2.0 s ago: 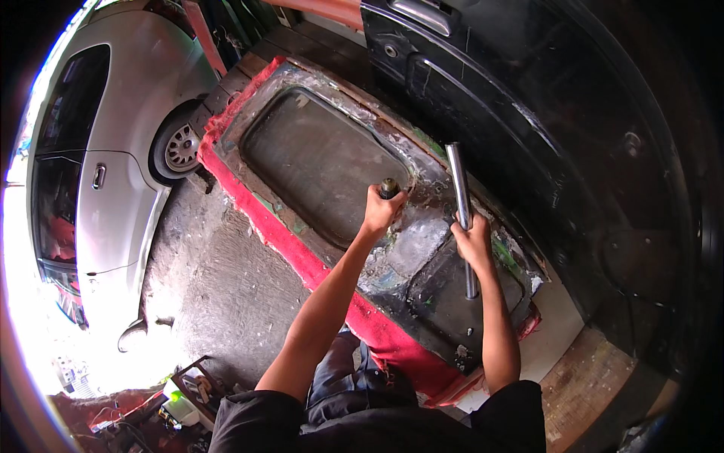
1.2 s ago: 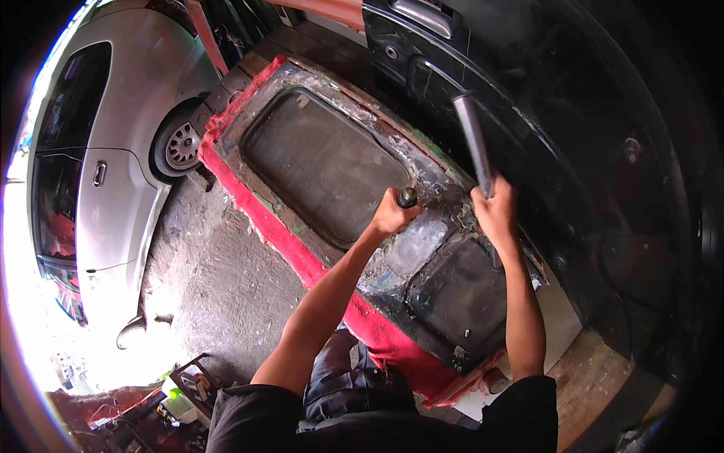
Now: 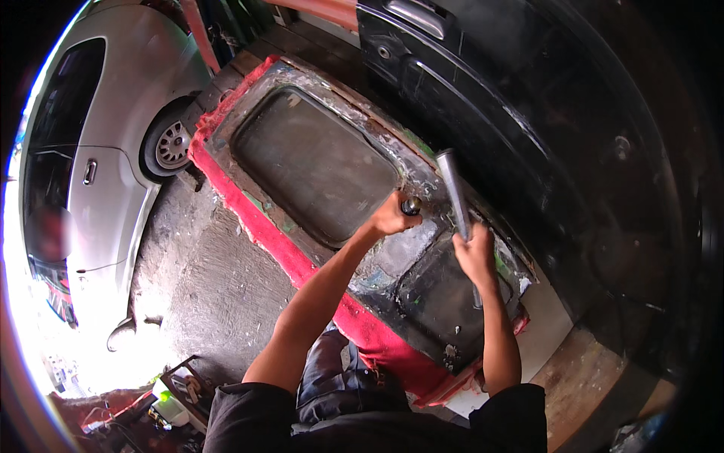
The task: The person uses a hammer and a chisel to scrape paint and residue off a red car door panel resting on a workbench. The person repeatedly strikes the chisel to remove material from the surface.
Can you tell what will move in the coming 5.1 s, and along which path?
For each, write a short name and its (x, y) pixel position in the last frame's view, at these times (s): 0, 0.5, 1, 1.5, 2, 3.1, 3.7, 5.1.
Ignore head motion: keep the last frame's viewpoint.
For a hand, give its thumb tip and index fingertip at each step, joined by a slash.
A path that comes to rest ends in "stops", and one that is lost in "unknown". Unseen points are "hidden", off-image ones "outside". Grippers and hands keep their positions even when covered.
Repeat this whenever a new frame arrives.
silver metal rod: (463, 224) (477, 229) (499, 246) (504, 250) (476, 261) (453, 305) (430, 317) (421, 336)
chisel with black and yellow handle: (411, 206) (414, 212) (417, 216) (413, 214) (421, 225) (423, 226) (413, 211) (412, 272)
left hand: (421, 220)/(411, 221) (423, 226)/(413, 226) (422, 233)/(415, 231) (419, 232)/(408, 231) (422, 244)/(415, 238) (422, 246)/(414, 236) (425, 228)/(420, 221) (416, 281)/(415, 268)
right hand: (457, 234)/(461, 222) (467, 235)/(474, 239) (482, 248)/(481, 250) (476, 252)/(478, 256) (455, 264)/(461, 257) (435, 307)/(450, 294) (427, 317)/(432, 302) (418, 346)/(405, 341)

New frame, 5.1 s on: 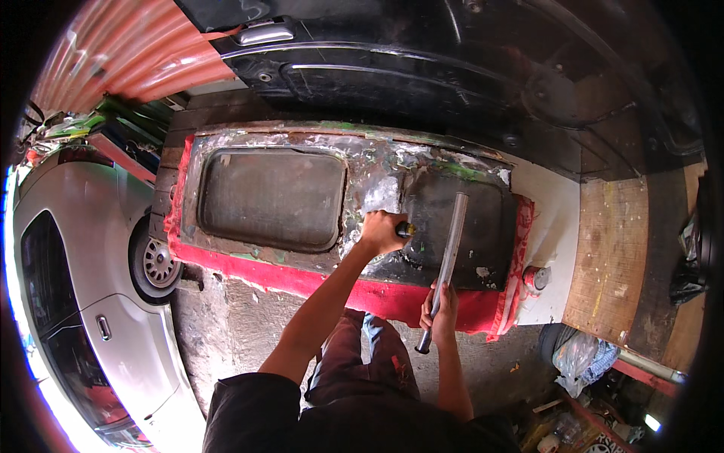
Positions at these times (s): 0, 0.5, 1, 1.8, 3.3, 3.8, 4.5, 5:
silver metal rod: (445, 274) (437, 279) (437, 280) (433, 278) (444, 256) (509, 260) (435, 254) (497, 258)
left hand: (411, 234)/(404, 224) (409, 243)/(410, 221) (404, 247)/(407, 228) (408, 234)/(403, 225) (408, 220)/(402, 211) stops
right hand: (447, 283)/(434, 288) (439, 287)/(427, 292) (438, 288)/(426, 293) (430, 288)/(419, 291) (422, 272)/(437, 260) (469, 268)/(481, 265) (415, 273)/(431, 259) (446, 268)/(458, 260)

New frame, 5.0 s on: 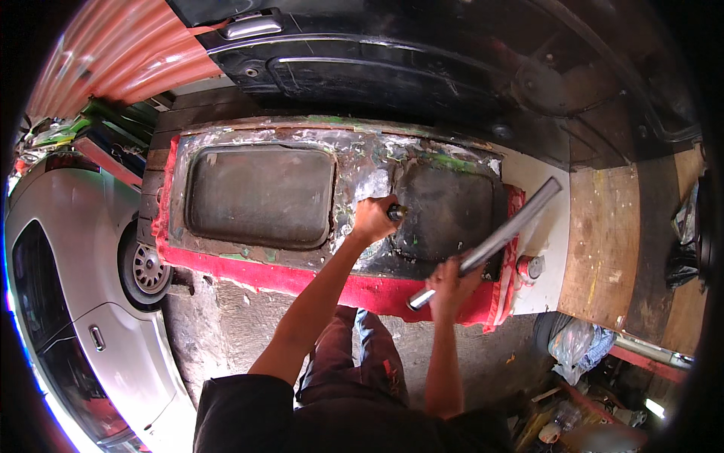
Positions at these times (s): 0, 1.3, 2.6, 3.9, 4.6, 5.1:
silver metal rod: (491, 248) (461, 277) (415, 244) (474, 263) (529, 256) (472, 244)
chisel with black and yellow handle: (395, 212) (393, 227) (394, 214) (397, 226) (395, 212) (396, 208)
right hand: (440, 261)/(452, 252) (438, 292)/(447, 285) (413, 263)/(430, 246) (444, 275)/(454, 267) (485, 267)/(496, 258) (444, 258)/(455, 251)

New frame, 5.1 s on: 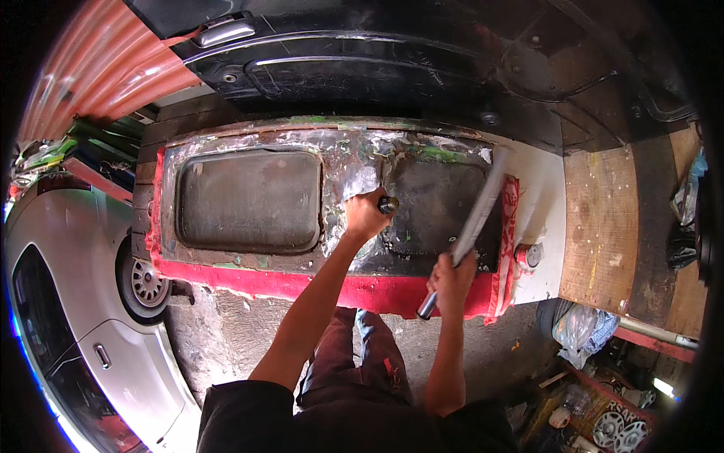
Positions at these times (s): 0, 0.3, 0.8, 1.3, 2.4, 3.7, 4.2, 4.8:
silver metal rod: (467, 238) (400, 254) (409, 245) (459, 258) (438, 279) (395, 279) (405, 262) (403, 261)
chisel with black and yellow handle: (387, 205) (376, 198) (392, 216) (382, 225) (387, 229) (382, 219) (390, 224) (388, 218)
left hand: (394, 207)/(385, 200) (391, 203)/(383, 198) (385, 222)/(381, 211) (385, 226)/(380, 219) (389, 232)/(387, 222) (387, 222)/(382, 214) stops
right hand: (439, 254)/(451, 246) (395, 268)/(406, 258) (404, 263)/(416, 251) (433, 274)/(442, 265) (417, 294)/(425, 291) (388, 281)/(390, 282) (406, 269)/(407, 269) (413, 267)/(416, 267)

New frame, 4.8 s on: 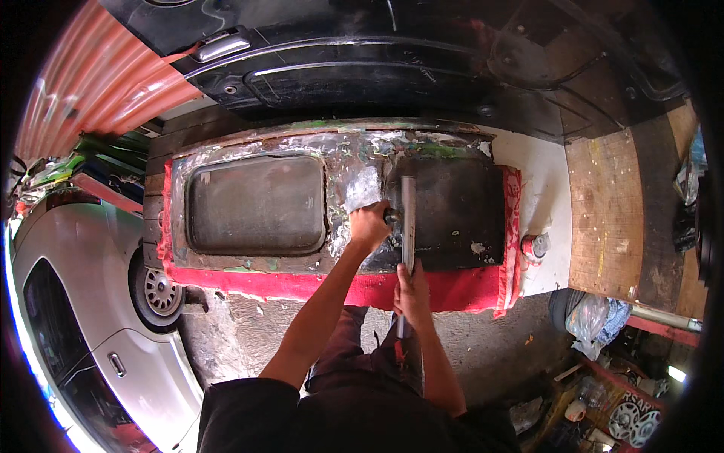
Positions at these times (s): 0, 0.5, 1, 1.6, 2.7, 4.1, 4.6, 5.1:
silver metal rod: (407, 257) (410, 255) (411, 262) (417, 262) (437, 267) (448, 266) (405, 270) (401, 273)
left hand: (390, 219)/(387, 209) (391, 225)/(390, 213) (390, 223)/(390, 211) (390, 225)/(389, 214) (385, 227)/(384, 213) (386, 234)/(385, 221) (385, 231)/(383, 219) (386, 227)/(382, 220)
right hand: (417, 263)/(420, 262) (417, 262)/(419, 264) (414, 266)/(417, 266) (407, 269)/(409, 270) (426, 270)/(426, 273) (440, 269)/(437, 273) (404, 276)/(409, 272) (403, 281)/(404, 281)

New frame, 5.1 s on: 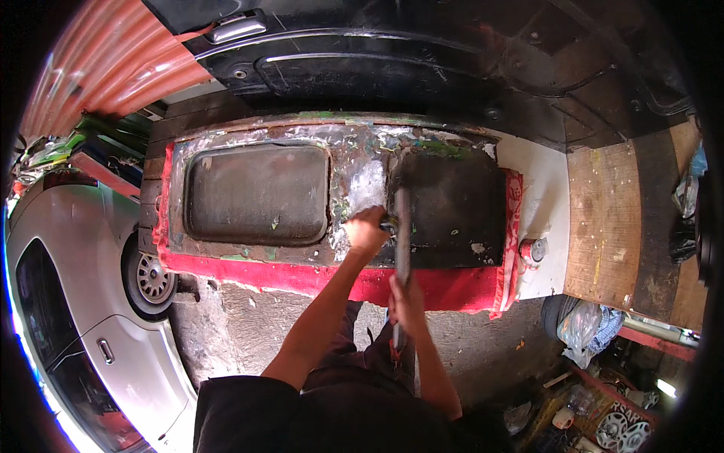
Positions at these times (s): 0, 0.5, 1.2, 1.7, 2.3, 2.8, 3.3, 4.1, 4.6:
silver metal rod: (403, 268) (465, 263) (471, 263) (465, 261) (477, 257) (444, 267) (410, 285) (457, 263) (446, 267)
chisel with black and yellow handle: (388, 223) (392, 224) (394, 231) (388, 227) (383, 219) (386, 222) (387, 218) (372, 227) (391, 226)
left hand: (389, 222)/(386, 215) (388, 227)/(389, 214) (389, 238)/(390, 223) (387, 229)/(388, 219) (388, 218)/(383, 215) (387, 222)/(386, 213) (386, 222)/(383, 213) (375, 224)/(372, 221) (391, 230)/(390, 219)
right hand: (404, 277)/(405, 278) (441, 267)/(440, 270) (462, 263)/(460, 269) (455, 267)/(452, 274) (460, 262)/(459, 260) (432, 274)/(432, 275) (399, 292)/(404, 292) (442, 268)/(441, 272) (436, 268)/(435, 271)

